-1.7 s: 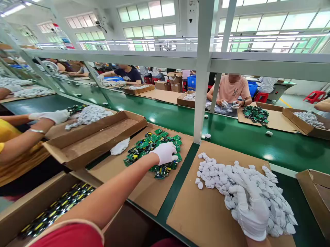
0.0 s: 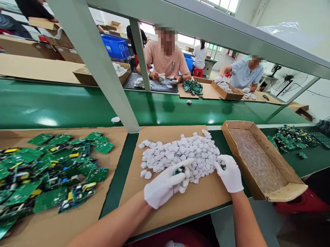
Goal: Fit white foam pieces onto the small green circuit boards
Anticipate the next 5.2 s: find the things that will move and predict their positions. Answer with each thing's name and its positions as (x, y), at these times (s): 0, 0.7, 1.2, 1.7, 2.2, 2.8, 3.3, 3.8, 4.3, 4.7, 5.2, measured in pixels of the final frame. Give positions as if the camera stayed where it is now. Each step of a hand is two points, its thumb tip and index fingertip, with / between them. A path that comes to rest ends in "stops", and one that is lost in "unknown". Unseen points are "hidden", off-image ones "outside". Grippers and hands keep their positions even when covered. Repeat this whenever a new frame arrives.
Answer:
small green circuit board: (180, 172) (180, 180) (179, 183) (182, 184) (181, 183) (184, 179) (184, 176) (182, 168) (180, 170) stops
white foam piece: (221, 163) (221, 161) (224, 160) hidden hidden hidden (220, 176) (189, 172) hidden hidden hidden
left hand: (185, 175)/(193, 159) (179, 170)/(189, 171) (186, 171)/(187, 167) (188, 176)/(193, 171) (186, 173)/(193, 172) (186, 173)/(191, 167) (186, 177)/(191, 169) (185, 173)/(191, 162) (184, 173)/(189, 161) (184, 173)/(190, 169) (183, 170)/(182, 176)
right hand: (217, 162)/(218, 157) (222, 161)/(223, 158) (225, 157)/(224, 155) (217, 179)/(220, 168) (204, 209)/(210, 181) (212, 200)/(217, 177) (222, 181)/(220, 170) (192, 177)/(191, 169) (188, 175)/(185, 167) (185, 174)/(181, 170) (179, 178)/(188, 156)

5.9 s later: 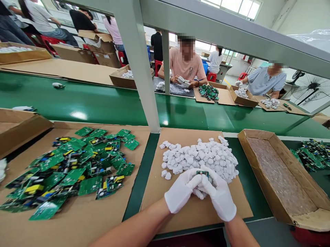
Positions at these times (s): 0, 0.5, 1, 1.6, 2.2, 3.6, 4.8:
small green circuit board: (203, 174) (202, 175) (201, 178) (204, 178) (202, 176) (179, 120) (146, 124)
white foam piece: hidden hidden hidden (209, 183) hidden hidden (144, 121)
left hand: (206, 175)/(209, 183) (205, 174)/(208, 182) (203, 180)/(207, 176) (206, 184)/(213, 171) (208, 178)/(210, 188) (183, 124)/(181, 119) (165, 158)/(168, 154)
right hand: (203, 178)/(201, 165) (204, 178)/(203, 163) (203, 178)/(200, 165) (208, 176)/(206, 162) (206, 175)/(200, 166) (206, 177)/(203, 167) (231, 176)/(229, 167)

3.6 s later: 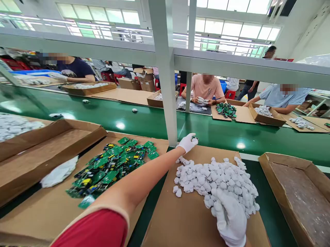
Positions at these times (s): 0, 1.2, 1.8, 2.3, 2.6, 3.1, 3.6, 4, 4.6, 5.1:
small green circuit board: (194, 138) (103, 131) stops
small green circuit board: hidden (176, 168) (217, 219) (216, 216) (216, 215) (216, 214) (215, 211) (210, 199) (208, 196) (207, 195)
left hand: (198, 141)/(196, 136) (178, 173)/(181, 169) (218, 220)/(222, 226) (218, 218)/(221, 222) (217, 217)/(221, 221) (217, 216)/(220, 220) (216, 211)/(220, 217) (210, 198)/(213, 202) (208, 195)/(211, 199) (208, 194)/(210, 197)
right hand: (217, 203)/(214, 190) (248, 210)/(245, 197) (228, 215)/(228, 214) (227, 215)/(228, 207) (228, 220)/(227, 222) (232, 220)/(235, 212) (251, 211)/(240, 212) (237, 207)/(224, 208) (236, 204)/(221, 205) (222, 203)/(218, 200)

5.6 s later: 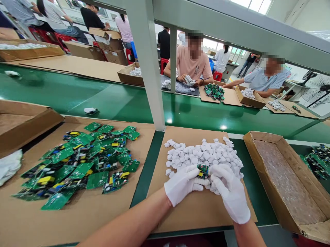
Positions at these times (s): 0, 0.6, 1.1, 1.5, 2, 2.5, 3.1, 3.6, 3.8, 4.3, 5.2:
small green circuit board: (203, 171) (201, 174) (200, 171) (197, 172) (206, 180) (207, 178) (207, 176) (210, 178) (211, 178) (211, 177) (207, 174)
white foam piece: (210, 176) hidden hidden hidden hidden hidden hidden (209, 184) (210, 183) hidden hidden
left hand: (201, 170)/(206, 170) (207, 177)/(208, 165) (206, 174)/(209, 169) (207, 175)/(208, 172) (203, 172)/(209, 174) (206, 176)/(213, 174) (209, 178)/(215, 181) (207, 179)/(213, 175) (207, 178)/(213, 173) (206, 176)/(209, 177) (205, 172)/(214, 171)
right hand: (215, 178)/(212, 172) (211, 179)/(207, 174) (208, 177)/(204, 173) (201, 186)/(196, 175) (202, 179)/(204, 162) (205, 180)/(208, 161) (209, 176)/(204, 164) (203, 184)/(208, 163) (205, 185)/(207, 163) (205, 179)/(204, 164) (207, 175)/(200, 166)

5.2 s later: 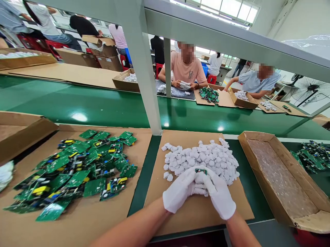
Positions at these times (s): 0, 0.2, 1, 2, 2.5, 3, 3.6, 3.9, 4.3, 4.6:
small green circuit board: (201, 172) (202, 172) (201, 172) (214, 167) (192, 121) (156, 126) stops
small green circuit board: hidden hidden hidden hidden hidden hidden (143, 171) (190, 190) (204, 198) (205, 184)
white foam piece: hidden (203, 177) (202, 178) (205, 172) (181, 149) (156, 125) stops
left hand: (201, 172)/(210, 171) (201, 175)/(209, 170) (203, 180)/(210, 174) (202, 171)/(204, 169) (187, 124)/(185, 125) (148, 150)/(154, 146) (144, 174)/(146, 171) (190, 196)/(192, 191) (206, 193)/(207, 196) (211, 191)/(210, 188)
right hand: (203, 175)/(197, 167) (202, 177)/(197, 167) (206, 175)/(198, 169) (212, 176)/(213, 157) (220, 175)/(219, 166) (219, 175)/(217, 166) (218, 177)/(215, 169) (195, 194)/(190, 184) (212, 200)/(204, 195) (235, 190)/(232, 184)

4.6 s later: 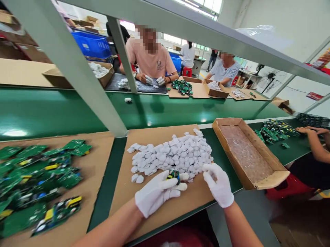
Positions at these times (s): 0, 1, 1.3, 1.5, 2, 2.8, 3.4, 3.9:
white foam piece: hidden hidden hidden (190, 184) (207, 182) (211, 181) (214, 180) (187, 176)
left hand: (180, 181)/(180, 178) (177, 180)/(181, 175) (176, 180)/(180, 174) (176, 179)/(181, 175) (175, 178)/(179, 175) (177, 179)/(179, 176) (174, 178)/(180, 174) (175, 176)/(182, 170)
right hand: (206, 174)/(202, 169) (190, 185)/(190, 183) (194, 185)/(192, 188) (193, 186)/(191, 187) (210, 173)/(206, 185) (204, 195)/(206, 175) (211, 185)/(214, 168) (200, 175)/(197, 173)

